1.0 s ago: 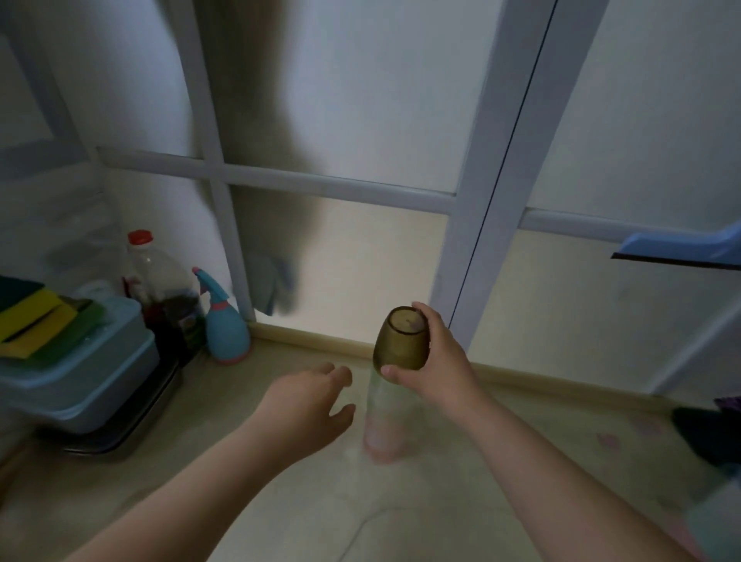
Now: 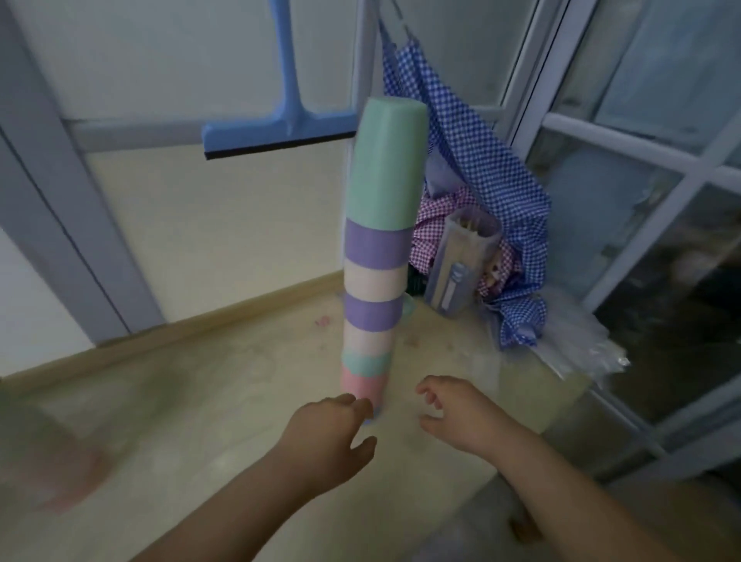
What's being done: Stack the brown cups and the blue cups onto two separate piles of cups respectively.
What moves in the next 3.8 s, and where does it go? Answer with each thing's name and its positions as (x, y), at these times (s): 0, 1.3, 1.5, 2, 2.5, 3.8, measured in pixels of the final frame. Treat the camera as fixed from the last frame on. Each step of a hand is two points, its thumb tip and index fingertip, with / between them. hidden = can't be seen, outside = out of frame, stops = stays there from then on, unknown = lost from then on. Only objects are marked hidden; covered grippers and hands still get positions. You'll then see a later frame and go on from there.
translucent light blue cup: (408, 305) (418, 306) (455, 309) (423, 436) outside outside
left hand: (379, 433)/(372, 405) (449, 357)/(433, 343) (458, 357)/(442, 341) (394, 480)/(372, 432) outside/(82, 523) outside
right hand: (415, 417)/(415, 388) (411, 321)/(405, 282) (448, 330)/(438, 287) (414, 457)/(397, 381) outside/(153, 474) outside

